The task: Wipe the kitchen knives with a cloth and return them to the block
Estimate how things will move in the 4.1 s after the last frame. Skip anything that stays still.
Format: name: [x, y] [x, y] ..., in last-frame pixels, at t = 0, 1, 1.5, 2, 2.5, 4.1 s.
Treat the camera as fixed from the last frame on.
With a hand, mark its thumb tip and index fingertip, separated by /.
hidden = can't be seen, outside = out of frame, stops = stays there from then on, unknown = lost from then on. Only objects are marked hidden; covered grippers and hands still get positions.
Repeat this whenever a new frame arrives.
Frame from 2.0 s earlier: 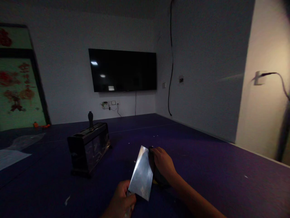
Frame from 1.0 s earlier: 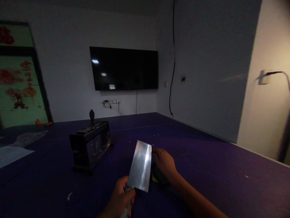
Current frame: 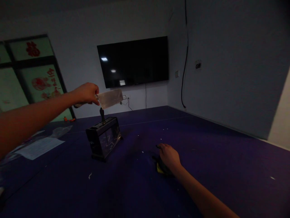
steel cleaver: [107, 99] [97, 108] [98, 108] [100, 107] [107, 112] [111, 114]
left hand: [99, 106]/[97, 98] [88, 101]/[94, 98] [89, 100]/[95, 98] [98, 94]/[100, 96] [110, 103]/[111, 107] [108, 113]/[103, 114]

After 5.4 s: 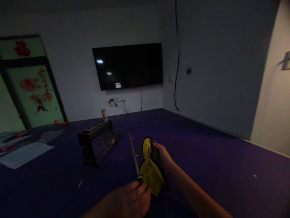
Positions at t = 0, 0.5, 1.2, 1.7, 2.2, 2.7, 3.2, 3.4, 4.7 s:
black-handled honing steel: [136, 165] [131, 169] [138, 163] [138, 160] [135, 156] [132, 154] [136, 155] stops
yellow and gray cloth: hidden [146, 172] [144, 175] [144, 176] [144, 180] [140, 183] stops
left hand: [144, 209]/[150, 203] [138, 206]/[144, 204] [137, 203]/[142, 199] [132, 178]/[134, 174] [136, 176]/[137, 181] [133, 175]/[134, 177] [133, 178]/[135, 178] stops

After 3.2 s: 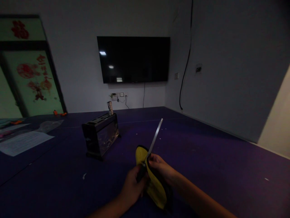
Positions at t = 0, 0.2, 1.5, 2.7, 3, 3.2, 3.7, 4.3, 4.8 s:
yellow and gray cloth: [154, 180] [154, 181] [153, 180] [154, 180] [156, 180] [157, 178] [159, 174] [157, 177] [156, 178]
right hand: [147, 164]/[143, 161] [147, 165]/[143, 163] [147, 164]/[144, 164] [148, 162]/[145, 163] [149, 159]/[146, 161] [151, 157]/[149, 158] [156, 151]/[153, 152] [151, 157]/[147, 158] [150, 157]/[146, 157]

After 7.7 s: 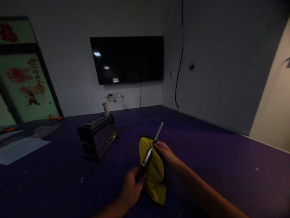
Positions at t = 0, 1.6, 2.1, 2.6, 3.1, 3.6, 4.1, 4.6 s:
yellow and gray cloth: hidden [156, 166] [156, 166] [160, 158] [159, 159] [156, 162] [156, 162] [157, 160]
left hand: [148, 173]/[148, 174] [148, 174]/[147, 178] [148, 174]/[148, 178] [148, 178]/[147, 181] [148, 178]/[146, 182] [148, 176]/[147, 180] stops

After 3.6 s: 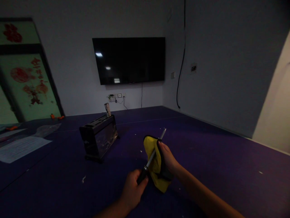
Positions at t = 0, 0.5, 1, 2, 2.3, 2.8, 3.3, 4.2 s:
black-handled honing steel: [152, 156] [152, 156] [153, 156] [155, 158] [154, 158] [155, 157] [158, 158] [157, 159]
yellow and gray cloth: [158, 163] [157, 164] [158, 162] [159, 159] [160, 158] [160, 158] [166, 152] [164, 154]

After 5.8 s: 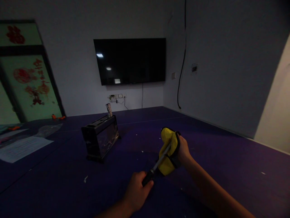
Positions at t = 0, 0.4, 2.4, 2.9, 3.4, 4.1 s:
yellow and gray cloth: [169, 151] [170, 151] [168, 152] hidden hidden [163, 155]

